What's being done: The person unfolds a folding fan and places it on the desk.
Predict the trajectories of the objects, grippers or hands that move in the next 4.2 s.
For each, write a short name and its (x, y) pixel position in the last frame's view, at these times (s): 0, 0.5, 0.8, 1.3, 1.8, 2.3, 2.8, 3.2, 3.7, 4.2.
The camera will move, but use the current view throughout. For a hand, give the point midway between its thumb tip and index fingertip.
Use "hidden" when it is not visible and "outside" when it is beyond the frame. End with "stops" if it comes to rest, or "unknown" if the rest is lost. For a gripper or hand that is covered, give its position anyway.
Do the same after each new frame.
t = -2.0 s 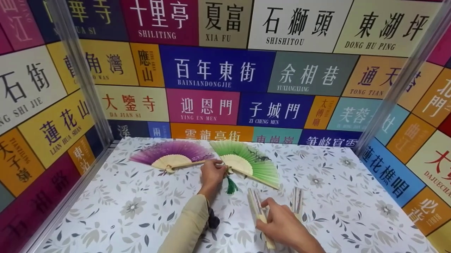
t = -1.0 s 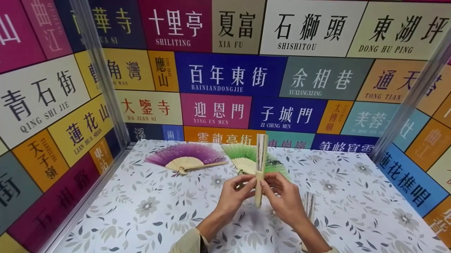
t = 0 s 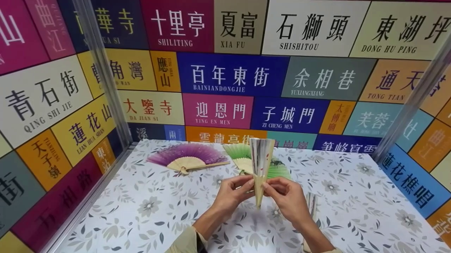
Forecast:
white folding fan with red blossoms: (261, 169) (261, 168) (262, 167) (263, 164) (263, 163) (264, 161) (265, 160) (265, 159) stops
left hand: (260, 176) (258, 174) (257, 174) (255, 173) (255, 173) (253, 172) stops
right hand: (267, 180) (270, 179) (271, 179) (272, 177) (273, 177) (276, 175) (278, 175) (279, 174) (281, 173) (284, 173)

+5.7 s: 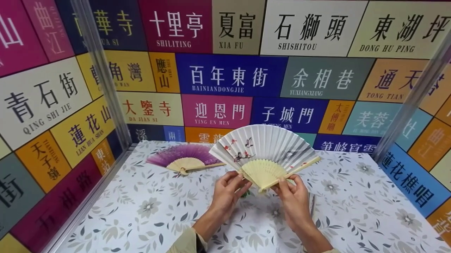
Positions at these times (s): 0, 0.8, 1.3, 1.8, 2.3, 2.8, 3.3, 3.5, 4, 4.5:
white folding fan with red blossoms: (264, 154) (264, 154) (263, 153) (261, 154) (259, 155) (254, 154) (236, 156) (221, 166) (190, 185) (178, 196)
white folding fan with red blossoms: (312, 207) (312, 207) (312, 207) (312, 207) (312, 207) (312, 207) (312, 207) (312, 207) (306, 221) (297, 210)
left hand: (248, 170) (247, 169) (247, 170) (256, 176) (251, 173) (246, 171) (228, 173) (216, 182) (186, 200) (171, 211)
right hand: (285, 173) (286, 172) (288, 171) (288, 173) (284, 174) (279, 178) (296, 192) (306, 195) (309, 203) (301, 191)

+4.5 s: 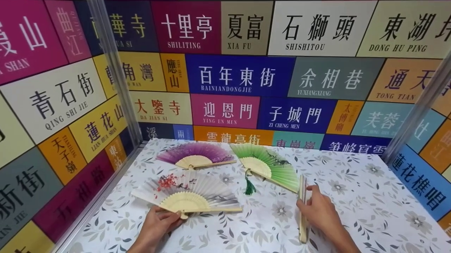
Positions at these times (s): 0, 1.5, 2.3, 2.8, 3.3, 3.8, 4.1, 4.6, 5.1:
white folding fan with red blossoms: (302, 207) (293, 173) (283, 163) (282, 163) (281, 164) (282, 163) (283, 162) stops
left hand: (179, 205) (224, 169) (284, 163) (285, 165) (282, 167) (282, 167) (280, 166) (278, 165) (276, 163)
right hand: (307, 190) (299, 168) (291, 161) (291, 163) (292, 164) (294, 163) (297, 163) (298, 162) (301, 162)

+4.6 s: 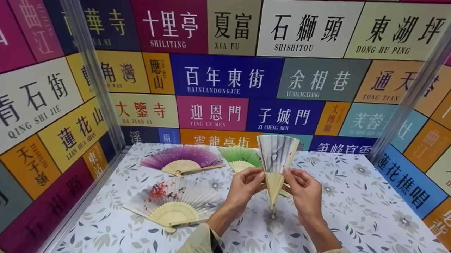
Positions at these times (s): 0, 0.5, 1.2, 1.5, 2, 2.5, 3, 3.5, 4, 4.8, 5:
white folding fan with red blossoms: (275, 167) (275, 166) (276, 164) (276, 164) (277, 163) (276, 162) (276, 161) (275, 160) (276, 158) (275, 155) (274, 154)
left hand: (269, 169) (267, 168) (266, 167) (266, 166) (265, 166) (264, 165) (262, 165) (260, 164) (258, 164) (254, 162) (253, 162)
right hand: (290, 166) (292, 166) (296, 166) (296, 166) (298, 166) (298, 166) (298, 167) (300, 167) stops

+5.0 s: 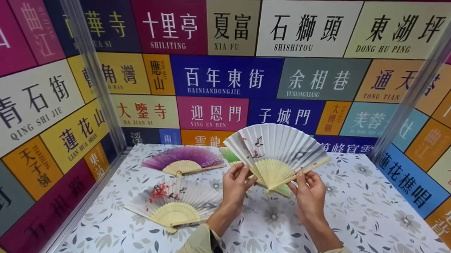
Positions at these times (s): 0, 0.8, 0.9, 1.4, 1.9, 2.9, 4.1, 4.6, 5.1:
left hand: (253, 162) (249, 160) (249, 160) (249, 161) (261, 168) (259, 167) (264, 170) (260, 166) (259, 170)
right hand: (303, 167) (303, 168) (302, 168) (304, 167) (306, 167) (306, 167) (307, 166) (304, 167) (309, 174)

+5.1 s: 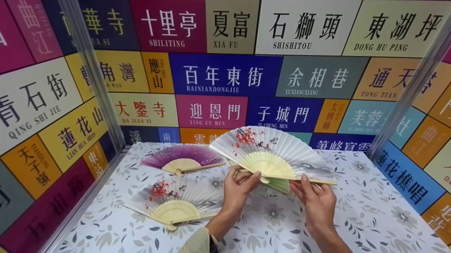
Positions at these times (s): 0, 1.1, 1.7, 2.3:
white folding fan with red blossoms: (271, 152) (259, 191) (257, 201) (259, 207)
left hand: (258, 168) (236, 191) (233, 196) (231, 202)
right hand: (308, 171) (311, 223) (310, 234) (315, 245)

